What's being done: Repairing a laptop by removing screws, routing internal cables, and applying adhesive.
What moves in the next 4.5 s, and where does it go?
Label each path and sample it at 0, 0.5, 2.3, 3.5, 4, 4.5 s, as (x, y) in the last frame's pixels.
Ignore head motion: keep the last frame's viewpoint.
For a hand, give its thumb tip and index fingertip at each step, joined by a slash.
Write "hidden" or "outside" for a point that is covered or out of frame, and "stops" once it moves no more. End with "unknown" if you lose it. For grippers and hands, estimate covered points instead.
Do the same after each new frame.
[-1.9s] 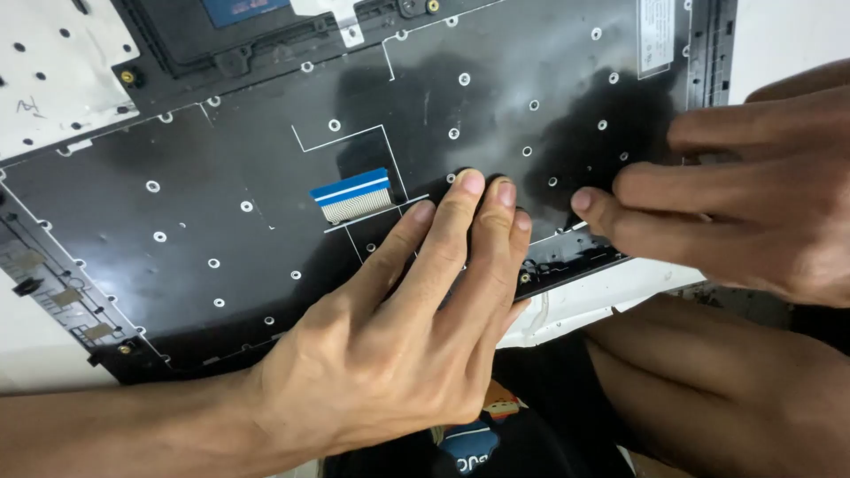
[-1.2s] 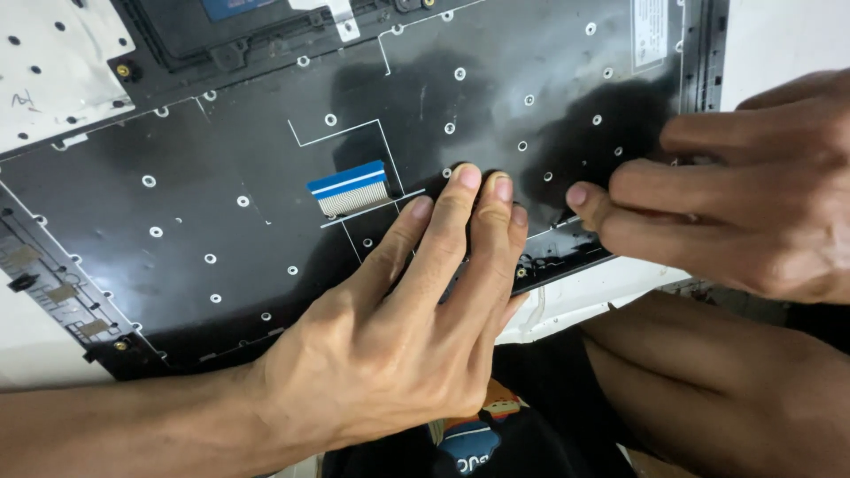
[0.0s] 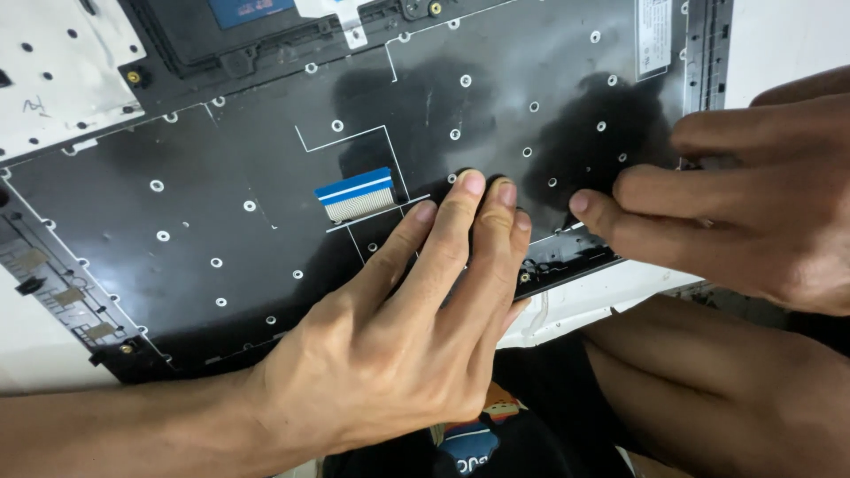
thin metal screwdriver: (582, 226) (572, 231) hidden outside hidden hidden
left hand: (532, 280)/(518, 209) (518, 268)/(518, 207) (538, 294)/(515, 208) (520, 332)/(525, 245) (533, 354)/(518, 317) (527, 355)/(524, 306)
right hand: (654, 221)/(586, 189) (625, 235)/(577, 202) (581, 308)/(601, 272) outside/(497, 6) unknown

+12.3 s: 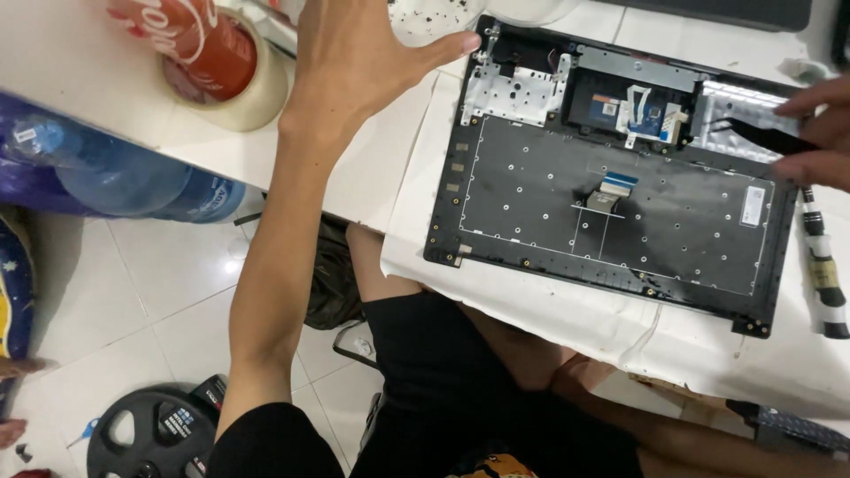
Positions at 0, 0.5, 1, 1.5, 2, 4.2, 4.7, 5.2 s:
black curved tweezers: (768, 137) (613, 149) (563, 191) (598, 189) (609, 196) (642, 178) (607, 200) (531, 227)
clear round plastic container: (432, 16) (463, 115) (514, 191) (526, 204) (529, 205) hidden hidden hidden
tiny brass threaded insert: hidden hidden hidden hidden hidden (579, 189) (552, 214) (472, 244)
right hand: (777, 175)/(781, 109) (625, 166)/(610, 124) (581, 183)/(556, 172) (570, 180)/(565, 196) (591, 188)/(572, 203) (645, 175)/(640, 168) (610, 197)/(598, 194) (520, 235)/(509, 224)

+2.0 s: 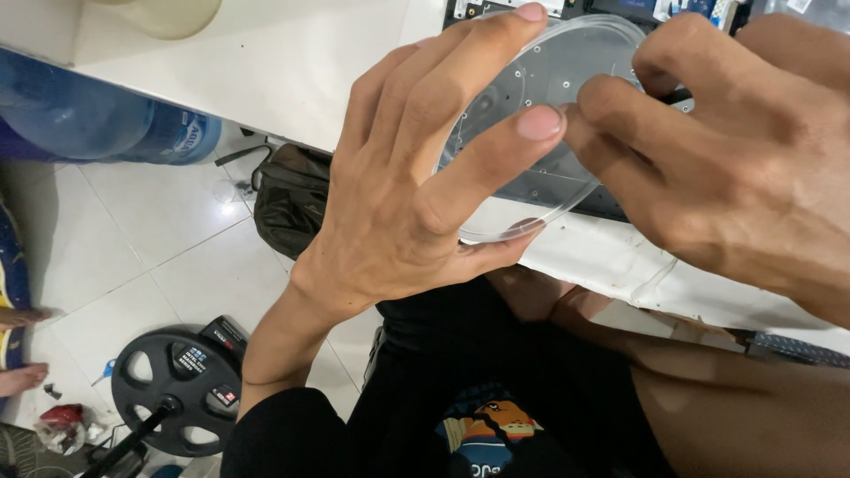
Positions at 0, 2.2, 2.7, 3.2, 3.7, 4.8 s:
black curved tweezers: (664, 100) (702, 75) (650, 109) (551, 150) (501, 149) (511, 149)
tiny brass threaded insert: hidden (615, 96) (577, 132) (477, 174) (446, 162) (441, 164)
right hand: (641, 88)/(610, 114) (708, 70)/(701, 61) (655, 105)/(639, 101) (536, 161)/(523, 147) (500, 149)/(488, 138) (516, 138)/(479, 131)

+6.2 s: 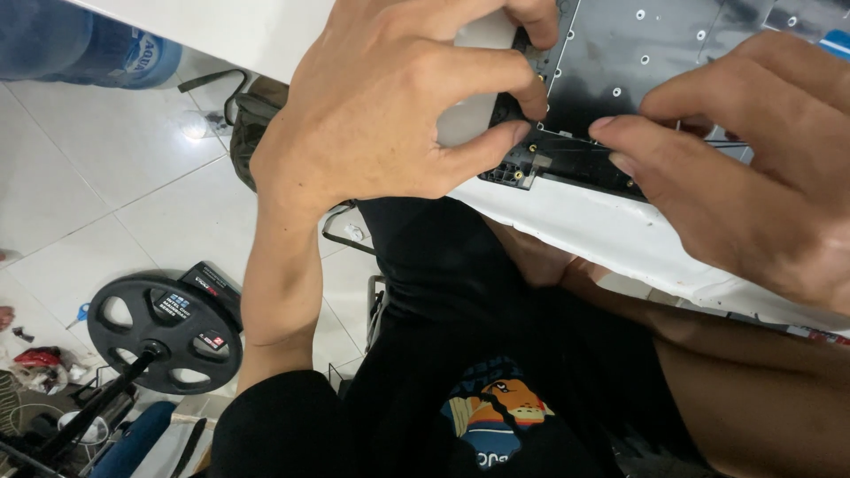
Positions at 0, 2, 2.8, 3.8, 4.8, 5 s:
black curved tweezers: (608, 146) (642, 115) (620, 108) (601, 128) stops
left hand: (524, 104)/(517, 112) (528, 127)/(526, 103) (528, 107)/(523, 101) (524, 76)/(516, 65) (533, 105)/(516, 68) (534, 103)/(517, 66)
right hand: (633, 125)/(604, 128) (680, 100)/(603, 103) (647, 100)/(612, 79) (618, 127)/(591, 105) (624, 127)/(597, 108) (625, 128)/(597, 106)

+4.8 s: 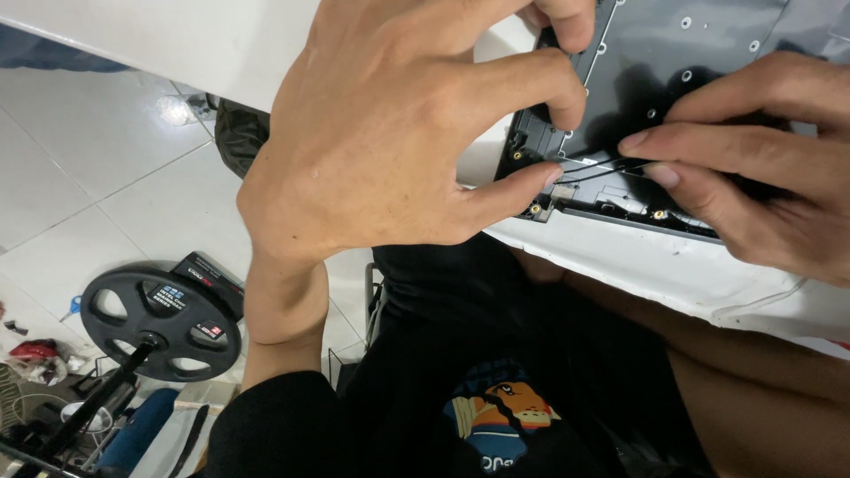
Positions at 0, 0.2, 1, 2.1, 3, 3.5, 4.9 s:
black curved tweezers: (630, 163) (631, 164) (631, 159) (640, 142) (628, 158) (628, 166) (649, 139)
tiny brass threaded insert: (557, 181) (558, 181) hidden (553, 178) (553, 178) (551, 178) (568, 165)
left hand: (557, 146)/(543, 115) (559, 144)/(545, 112) (557, 149)/(546, 112) (549, 135)/(546, 113) (549, 133)/(547, 110) (544, 132)/(542, 110) (541, 136)/(544, 110)
right hand: (657, 163)/(626, 140) (658, 165)/(627, 138) (658, 160)/(627, 137) (670, 142)/(640, 112) (642, 147)/(607, 138) (658, 158)/(615, 144) (688, 142)/(652, 112)

